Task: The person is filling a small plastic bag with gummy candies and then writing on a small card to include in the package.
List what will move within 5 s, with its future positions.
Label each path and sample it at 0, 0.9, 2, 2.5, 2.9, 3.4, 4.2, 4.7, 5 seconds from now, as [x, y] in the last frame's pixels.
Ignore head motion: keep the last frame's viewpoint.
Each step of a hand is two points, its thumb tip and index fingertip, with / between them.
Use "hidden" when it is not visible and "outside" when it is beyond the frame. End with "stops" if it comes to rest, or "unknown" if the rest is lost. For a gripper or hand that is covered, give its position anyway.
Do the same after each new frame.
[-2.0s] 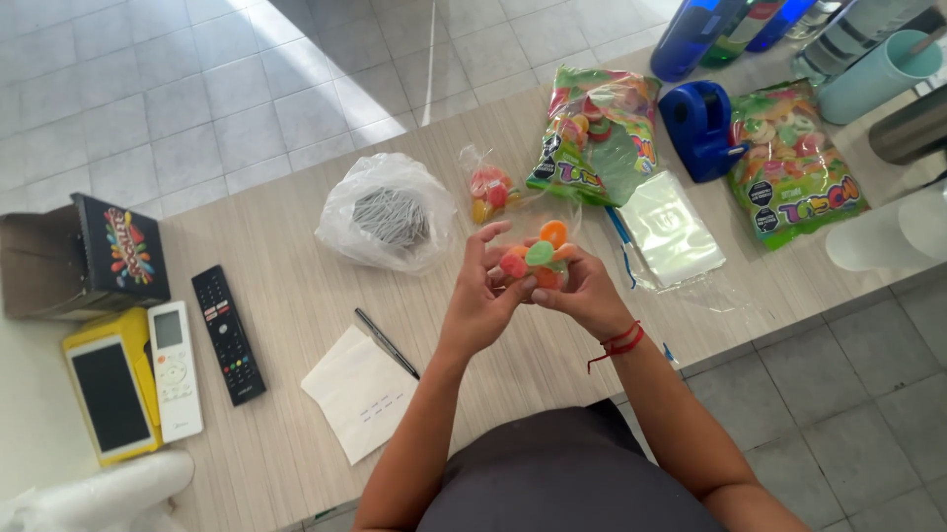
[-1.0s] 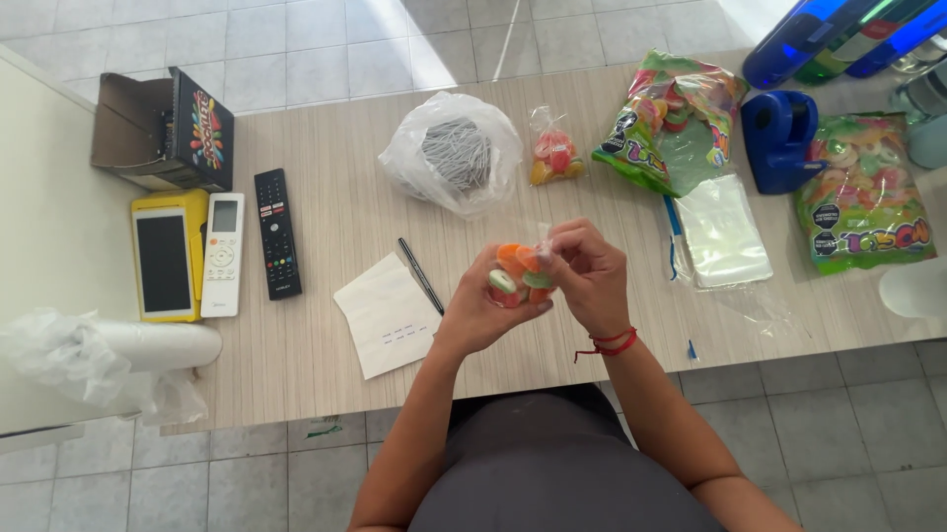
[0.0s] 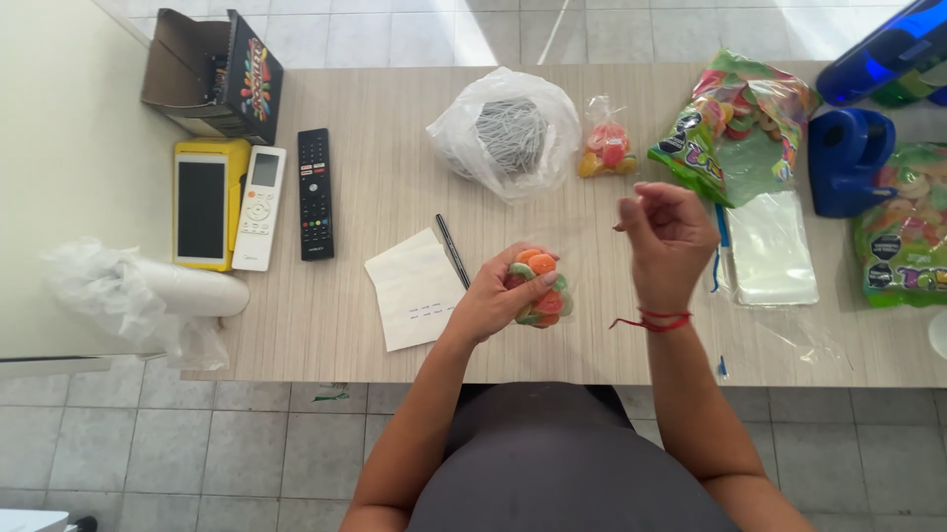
silver twist tie: hidden hidden [550, 249] [545, 255] [541, 260] [532, 255] [531, 248] [549, 250] [545, 256]
left hand: [555, 281]/[553, 262] [558, 278]/[554, 271] [532, 250]/[531, 249] [554, 262]/[543, 255] [540, 256]/[542, 254] [535, 254]/[536, 246] [537, 250]/[534, 243] [542, 271]/[532, 218] [555, 265]/[546, 256]
right hand: [617, 195]/[637, 188] [493, 152]/[484, 133] [562, 261]/[564, 263] [548, 261]/[548, 271] [548, 267]/[551, 272] [542, 256]/[554, 262] [541, 262]/[534, 254] [554, 249]/[556, 247] [549, 251]/[549, 252]

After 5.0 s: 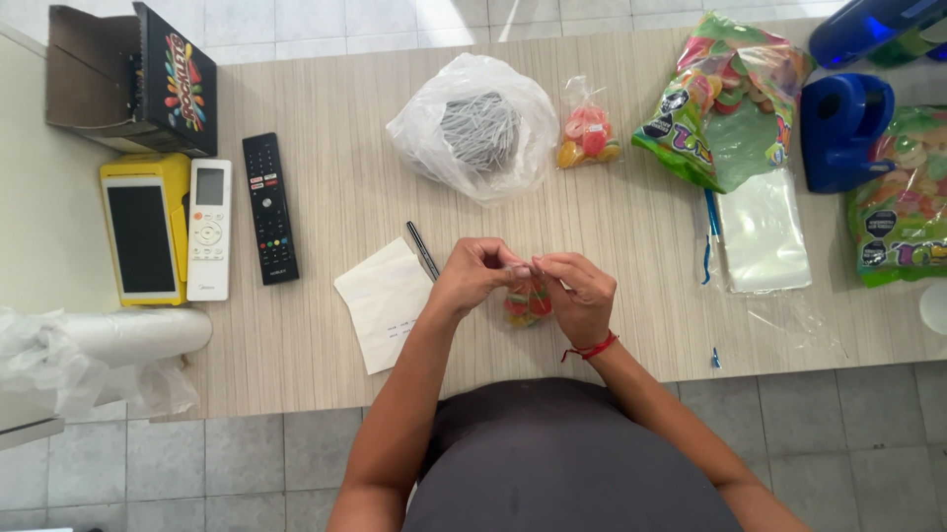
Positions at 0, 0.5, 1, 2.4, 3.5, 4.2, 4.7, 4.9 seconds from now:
small clear bag of gummy rings: [525, 300] [525, 307] [527, 298] [533, 292] [532, 281] [532, 295] [533, 292] [526, 284]
left hand: [539, 276]/[529, 265] [530, 272]/[517, 268] [531, 272]/[519, 265] [528, 274]/[527, 261] [527, 255]/[524, 214] [528, 269]/[528, 263] [525, 270]/[529, 287] [519, 263]/[519, 260]
right hand: [532, 262]/[533, 264] [528, 282]/[526, 281] [530, 257]/[543, 246] [541, 261]/[544, 267] [550, 256]/[540, 253] [530, 267]/[546, 279] [535, 271]/[542, 280] [539, 241]/[550, 283]

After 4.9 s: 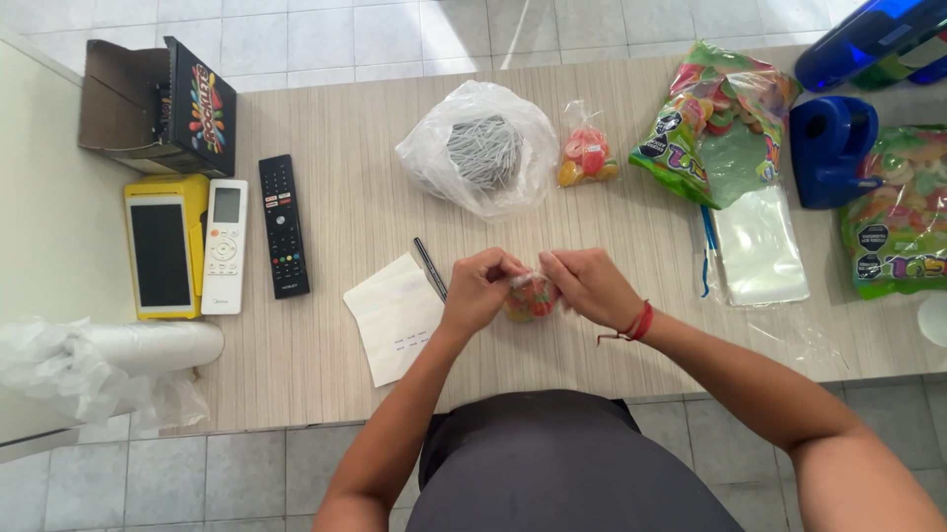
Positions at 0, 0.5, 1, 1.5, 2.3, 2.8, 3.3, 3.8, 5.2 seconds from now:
black pen: [432, 270] [432, 270] [432, 270] [432, 270] [437, 252] [477, 370] [424, 329] [397, 319] [385, 295]
white sheet of paper labels: [394, 318] [394, 318] [394, 318] [394, 318] [394, 318] [394, 318] [392, 313] [384, 312] [368, 310]
left hand: [521, 278]/[522, 275] [525, 277]/[522, 272] [516, 264]/[513, 267] [529, 274]/[494, 238] [450, 276]/[438, 268] [442, 401]/[408, 349] [366, 403]/[336, 289] [367, 376]/[352, 314] [361, 354]/[357, 320]
right hand: [540, 256]/[551, 297] [546, 271]/[539, 271] [535, 253]/[544, 280] [513, 309]/[527, 281] [519, 366]/[519, 361] [446, 335]/[446, 392] [417, 352]/[423, 304] [420, 322]/[420, 297] [369, 283]/[378, 288]

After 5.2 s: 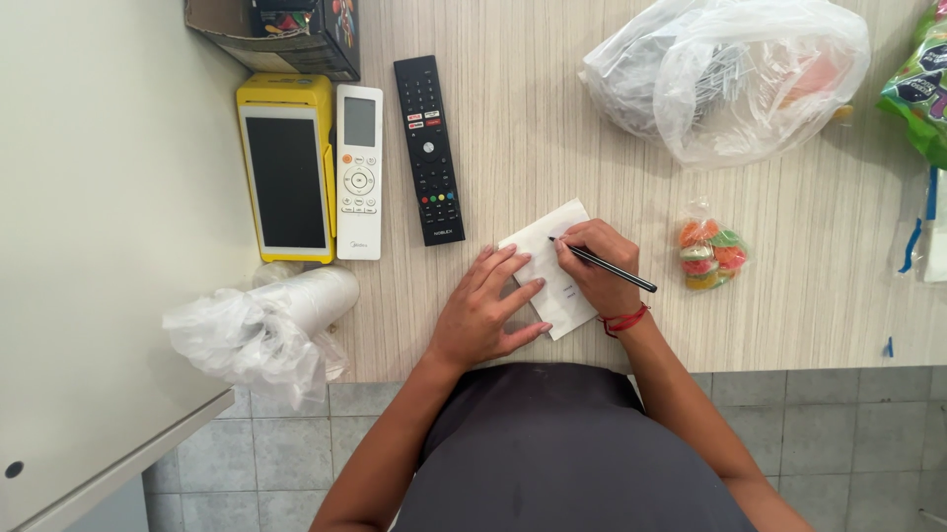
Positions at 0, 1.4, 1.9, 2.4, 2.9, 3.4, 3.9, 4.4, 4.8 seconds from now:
black pen: [604, 265] [604, 265] [607, 265] [637, 258] [640, 261] [622, 194] stops
white sheet of paper labels: [550, 270] [550, 270] [550, 270] [562, 272] [565, 272] [571, 275] [562, 275] [567, 276] [588, 276]
small white sticker label: hidden hidden hidden [562, 235] [562, 235] [562, 235] [555, 237] [600, 262] [711, 251]
left hand: [548, 322]/[543, 283] [548, 325]/[542, 283] [547, 324]/[542, 283] [556, 265]/[529, 224] [558, 258]/[544, 233] [552, 255]/[545, 223] [554, 253]/[553, 222] [553, 235]/[546, 225] [611, 257]/[610, 248]
right hand: [554, 239]/[564, 246] [557, 238]/[568, 246] [560, 234]/[571, 245] [591, 228]/[593, 241] [599, 228]/[599, 241] [624, 227]/[634, 220] [567, 238]/[561, 237] [593, 257]/[597, 259] [730, 253]/[735, 244]

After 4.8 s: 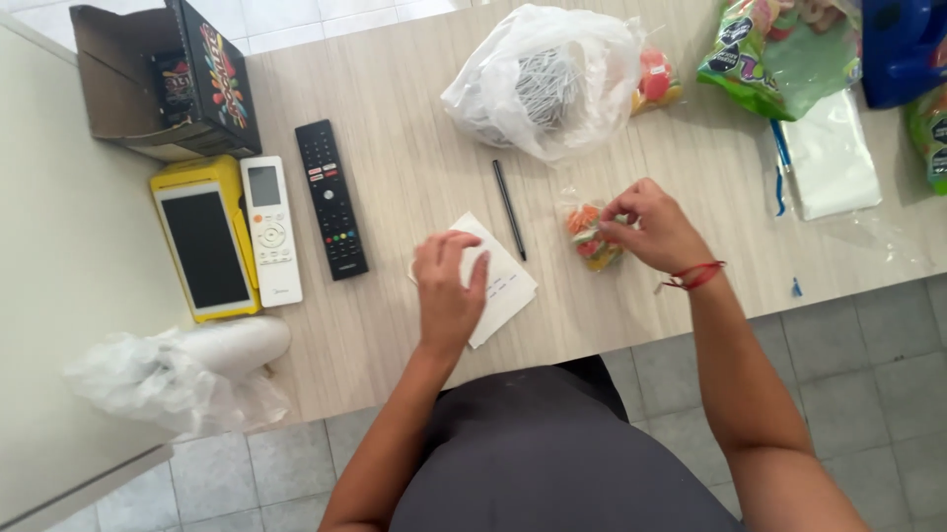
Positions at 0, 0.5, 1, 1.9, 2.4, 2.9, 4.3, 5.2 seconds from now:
small clear bag of gummy rings: [592, 236] [600, 236] [626, 241] [654, 123] stops
empty clear plastic bag: hidden hidden hidden hidden [854, 152] [849, 154] [931, 212] [765, 235]
small white sticker label: [587, 232] [605, 223] hidden hidden hidden hidden hidden hidden
left hand: [485, 252]/[481, 244] [604, 229]/[568, 202] [646, 231]/[603, 195] [917, 269]/[929, 233] [881, 232]/[853, 238] [847, 207]/[854, 193] [893, 201]/[885, 166] [734, 217]/[715, 207]
right hand: [603, 230]/[605, 220] [614, 213]/[615, 200] [667, 226]/[665, 204] [844, 216]/[807, 211] [852, 207]/[849, 182] [853, 206]/[844, 188] outside [824, 181]/[815, 191]

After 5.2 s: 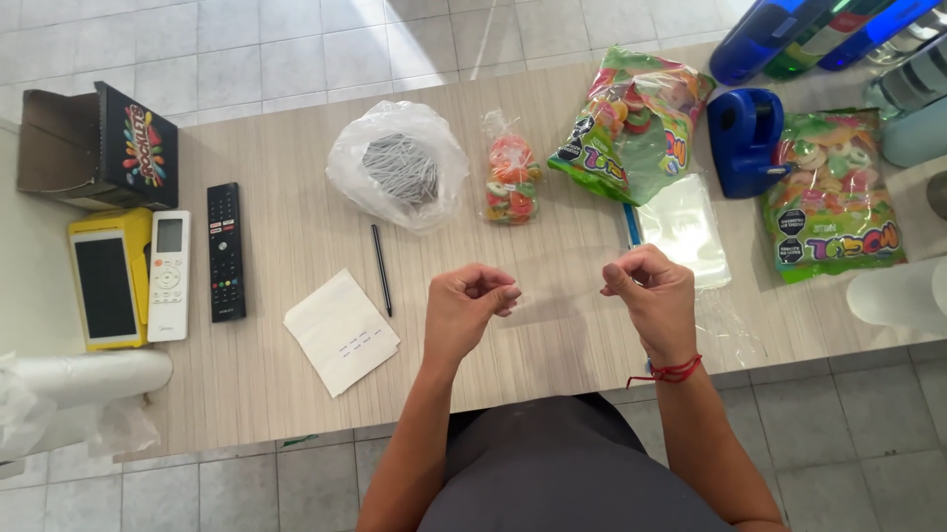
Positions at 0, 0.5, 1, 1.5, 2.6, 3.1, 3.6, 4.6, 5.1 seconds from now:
empty clear plastic bag: [559, 307] [553, 301] [543, 302] [543, 298] stops
left hand: [524, 290]/[513, 279] [514, 290]/[506, 262] [505, 271]/[506, 269] [512, 273]/[505, 265] [503, 263]/[499, 248] [500, 266]/[499, 261] [508, 259]/[494, 265] [502, 248]/[505, 256] [515, 271]/[494, 272]
right hand: [609, 262]/[608, 271] [596, 269]/[600, 275] [585, 262]/[584, 272] [583, 259]/[584, 277] [579, 262]/[579, 251] [589, 255]/[588, 264] [582, 253]/[575, 257] [585, 248]/[580, 255] [580, 251]/[582, 246]

